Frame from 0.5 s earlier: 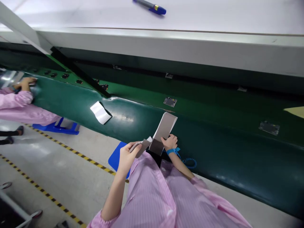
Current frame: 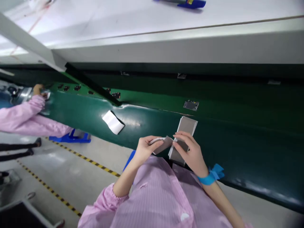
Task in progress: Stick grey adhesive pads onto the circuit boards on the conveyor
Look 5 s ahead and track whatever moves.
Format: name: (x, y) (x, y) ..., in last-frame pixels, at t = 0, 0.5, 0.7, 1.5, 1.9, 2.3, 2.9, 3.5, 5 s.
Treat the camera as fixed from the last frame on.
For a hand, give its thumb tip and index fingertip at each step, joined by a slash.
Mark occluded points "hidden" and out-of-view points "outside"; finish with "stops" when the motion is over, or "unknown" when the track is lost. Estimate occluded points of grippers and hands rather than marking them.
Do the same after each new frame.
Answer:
grey adhesive pad sheet with white backing: (162, 144) (157, 141) (157, 146) (151, 140) (151, 143) (129, 133) (119, 119) (120, 117) (124, 119)
left hand: (162, 141)/(162, 139) (161, 142)/(162, 144) (162, 146)/(163, 148) (153, 141)/(156, 144) (151, 139)/(153, 141) (125, 128)/(129, 130) (114, 117)/(120, 120) (118, 115)/(122, 117) (122, 117)/(125, 121)
right hand: (174, 140)/(172, 136) (165, 142)/(161, 141) (167, 145)/(163, 146) (156, 139)/(158, 141) (157, 134)/(160, 137) (142, 104)/(146, 107) (137, 96)/(139, 97) (136, 95)/(138, 95) (139, 94)/(141, 94)

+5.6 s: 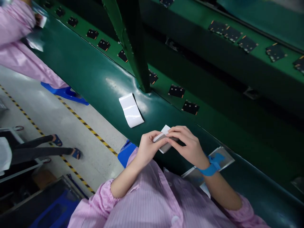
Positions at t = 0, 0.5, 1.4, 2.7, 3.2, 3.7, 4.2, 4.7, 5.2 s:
grey adhesive pad sheet with white backing: (164, 139) (176, 164) (179, 162) (159, 138) (163, 145) (194, 186) outside outside outside
left hand: (171, 138)/(167, 139) (186, 168)/(183, 162) (182, 165)/(186, 164) (155, 132)/(156, 136) (165, 142)/(160, 141) (193, 192)/(188, 183) outside outside outside
right hand: (169, 138)/(167, 137) (185, 159)/(182, 157) (186, 162)/(183, 163) (177, 92)/(177, 94) (175, 118)/(172, 117) (198, 177)/(197, 180) outside outside outside

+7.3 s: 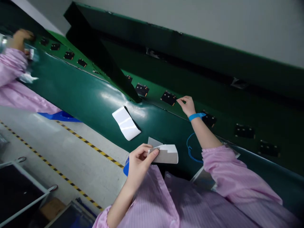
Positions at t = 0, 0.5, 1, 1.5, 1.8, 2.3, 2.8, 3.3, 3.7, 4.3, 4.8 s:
grey adhesive pad sheet with white backing: (164, 154) (163, 151) (178, 159) (217, 194) (226, 204) (240, 206) (246, 212) (232, 216) (229, 209) (191, 165) (204, 169)
black circuit board: (269, 149) (269, 149) (269, 149) outside outside outside outside outside outside outside hidden
black circuit board: (245, 132) (245, 132) (263, 136) (252, 135) (252, 135) (288, 150) outside stops
black circuit board: (209, 120) (209, 120) (209, 120) (209, 120) (209, 120) (209, 120) (289, 152) outside outside outside outside
black circuit board: (169, 98) (169, 98) (169, 98) (169, 98) (169, 98) (169, 98) (169, 98) (169, 98) (169, 98) (233, 121) (275, 142)
left hand: (158, 149)/(154, 157) (157, 146)/(154, 154) (173, 155)/(164, 160) (217, 197)/(198, 190) (231, 207)/(207, 193) (248, 215)/(219, 199) (253, 219)/(224, 204) (238, 224)/(211, 205) (230, 215)/(208, 201) (185, 161)/(175, 163) (198, 162)/(190, 167)
right hand: (176, 99)/(176, 102) (178, 99)/(178, 102) (245, 129)/(252, 126) outside outside (298, 152)/(294, 145) (228, 129)/(249, 124) (262, 136)/(283, 130) (254, 136)/(273, 130) (208, 118)/(224, 112) (224, 137)/(220, 132)

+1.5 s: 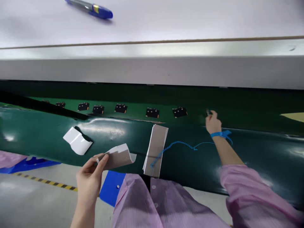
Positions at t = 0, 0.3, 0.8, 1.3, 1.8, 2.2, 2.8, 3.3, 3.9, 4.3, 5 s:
grey adhesive pad sheet with white backing: (118, 157) (121, 161) (123, 156) (130, 159) (123, 167) (123, 163) (93, 143) (90, 140) (96, 140) (96, 139) (98, 137)
black circuit board: (209, 114) (213, 114) (226, 118) (226, 118) (226, 118) (226, 118) (226, 118) hidden hidden hidden hidden
black circuit board: (180, 112) (180, 112) (194, 113) (203, 117) stops
black circuit board: (152, 113) (152, 113) (152, 113) (163, 114) (179, 111) (182, 111) (144, 106) stops
black circuit board: (121, 108) (121, 108) (121, 108) (121, 108) (121, 108) (121, 108) (142, 109) (105, 108) stops
left hand: (106, 156)/(102, 160) (111, 158)/(108, 159) (112, 155)/(107, 157) (120, 158)/(116, 160) (113, 166)/(111, 166) (111, 163)/(110, 164) (84, 141)/(86, 147) (84, 137)/(86, 143) (93, 135)/(96, 142) (90, 134)/(93, 142) (92, 133)/(96, 139)
right hand: (208, 117)/(210, 113) (201, 113)/(208, 108) (198, 112)/(198, 108) (155, 114)/(165, 106) (174, 111)/(182, 102) (168, 112)/(176, 104) (140, 112)/(148, 104) (121, 118)/(124, 116) (99, 133)/(101, 136) (133, 110)/(136, 112) (129, 110)/(130, 110)

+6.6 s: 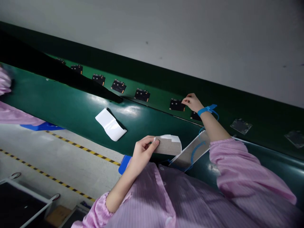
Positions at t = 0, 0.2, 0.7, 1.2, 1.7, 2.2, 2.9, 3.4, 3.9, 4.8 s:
grey adhesive pad sheet with white backing: (168, 146) (169, 146) (175, 151) (171, 153) (156, 145) (160, 146) (159, 149) (159, 148) (164, 158) (178, 169)
left hand: (160, 140)/(161, 144) (161, 140)/(163, 145) (166, 148)/(168, 153) (162, 148)/(165, 154) (145, 140)/(149, 147) (151, 137)/(158, 138) (153, 137)/(155, 140) (154, 138)/(155, 140) (160, 146)/(159, 148) (172, 155)/(173, 157)
right hand: (180, 102)/(182, 104) (181, 102)/(185, 104) (174, 137)/(173, 138) (167, 143)/(167, 145) (162, 99)/(166, 101) (159, 138)/(163, 140) (173, 103)/(176, 106) (178, 104)/(181, 107) (184, 106)/(186, 108) (173, 150)/(174, 151)

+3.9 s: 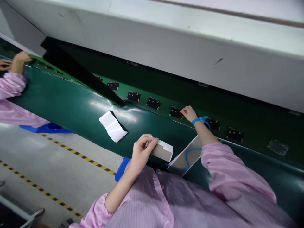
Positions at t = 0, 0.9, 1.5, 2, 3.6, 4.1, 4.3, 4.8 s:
grey adhesive pad sheet with white backing: (161, 150) (173, 160) (164, 143) (162, 141) hidden (204, 181) (201, 181) (195, 182)
black circuit board: (235, 135) (235, 135) (235, 135) (235, 135) hidden outside stops
black circuit board: (213, 124) (213, 124) (213, 124) (213, 124) (213, 124) (285, 149) (296, 149) (293, 152)
black circuit board: (176, 113) (176, 113) (176, 113) (176, 113) (176, 113) (176, 113) (176, 113) (241, 137)
left hand: (158, 139)/(157, 142) (168, 147)/(169, 149) (162, 134)/(164, 136) (158, 135)/(160, 131) unknown
right hand: (180, 112)/(182, 113) (169, 143)/(170, 144) (162, 132)/(163, 133) (174, 107)/(175, 109) unknown

